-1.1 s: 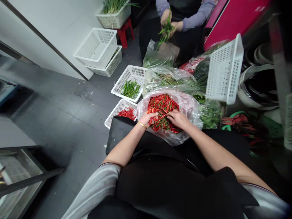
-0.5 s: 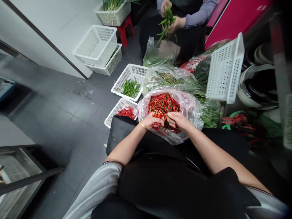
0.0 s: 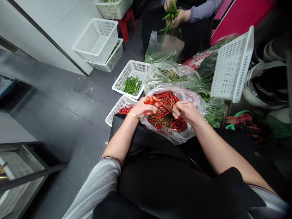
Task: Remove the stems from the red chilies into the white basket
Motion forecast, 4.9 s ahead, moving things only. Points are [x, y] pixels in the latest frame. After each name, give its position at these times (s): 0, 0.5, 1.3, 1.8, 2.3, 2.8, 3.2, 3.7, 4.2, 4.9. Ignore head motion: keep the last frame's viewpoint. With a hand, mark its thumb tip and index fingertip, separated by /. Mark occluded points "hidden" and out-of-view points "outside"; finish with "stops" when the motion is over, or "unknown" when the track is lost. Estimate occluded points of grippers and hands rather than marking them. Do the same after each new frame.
small bunch of red chilies: hidden hidden hidden [166, 113] [162, 112] [162, 112] [149, 105] [159, 109] [159, 113] [144, 107]
right hand: [175, 107]/[172, 114] [168, 112]/[169, 111] [163, 116]/[166, 118] [170, 114]/[173, 116] [168, 111]/[169, 113] [164, 109]/[167, 113] [162, 114]/[166, 115] [165, 117]/[169, 120] [159, 114]/[160, 118] [159, 112]/[157, 111]

